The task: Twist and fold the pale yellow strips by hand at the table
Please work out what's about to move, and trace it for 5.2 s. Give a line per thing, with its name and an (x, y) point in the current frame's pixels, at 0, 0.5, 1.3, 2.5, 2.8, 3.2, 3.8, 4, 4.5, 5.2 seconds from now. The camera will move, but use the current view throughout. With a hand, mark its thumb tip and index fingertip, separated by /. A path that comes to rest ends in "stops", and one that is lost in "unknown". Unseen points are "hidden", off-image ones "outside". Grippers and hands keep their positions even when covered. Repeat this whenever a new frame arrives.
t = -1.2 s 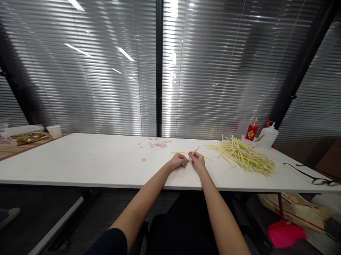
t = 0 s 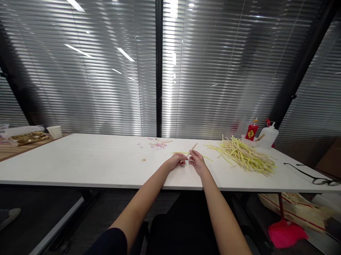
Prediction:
pale paper strip: (191, 152) (191, 154) (191, 154) (186, 155) (186, 156) (187, 156) (184, 156) stops
left hand: (187, 159)/(188, 160) (188, 160)/(188, 161) (188, 157)/(189, 156) (185, 152)/(185, 154) (185, 152)/(186, 153) (186, 153)/(186, 153) (184, 152)/(182, 153) stops
right hand: (191, 152)/(190, 151) (192, 151)/(192, 151) (194, 150)/(194, 151) (189, 154)/(189, 154) (188, 155)/(187, 156) (188, 155)/(187, 156) (184, 157)/(183, 155) (184, 158)/(183, 158) (184, 159)/(183, 159) (184, 158)/(183, 157)

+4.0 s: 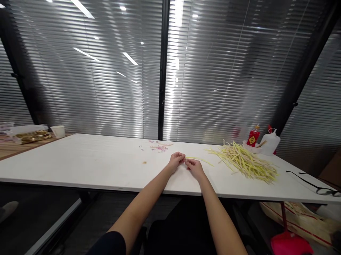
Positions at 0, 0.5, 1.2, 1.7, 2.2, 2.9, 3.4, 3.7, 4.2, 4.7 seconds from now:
right hand: (185, 162)/(184, 161) (185, 163)/(184, 163) (185, 162)/(184, 161) (185, 163)/(184, 165) (185, 162)/(185, 165) (186, 161)/(185, 164) (186, 162)/(185, 168) (186, 162)/(185, 167) (185, 162)/(186, 169) (185, 162)/(184, 163)

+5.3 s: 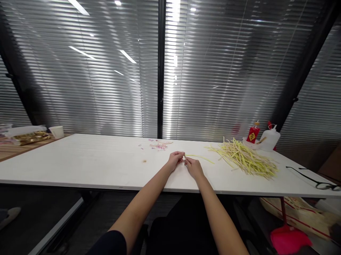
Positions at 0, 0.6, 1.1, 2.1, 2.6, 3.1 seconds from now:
pale paper strip: (184, 158) (191, 155) (191, 153) (187, 156) (176, 151) hidden
left hand: (184, 153)/(183, 154) (182, 159)/(182, 160) (183, 154)/(183, 157) (188, 157)/(189, 158) (178, 152)/(177, 153) (87, 150)/(88, 150)
right hand: (187, 160)/(183, 160) (191, 157)/(190, 154) (192, 156)/(190, 157) (187, 159)/(185, 162) (188, 158)/(188, 157) (187, 159)/(186, 160)

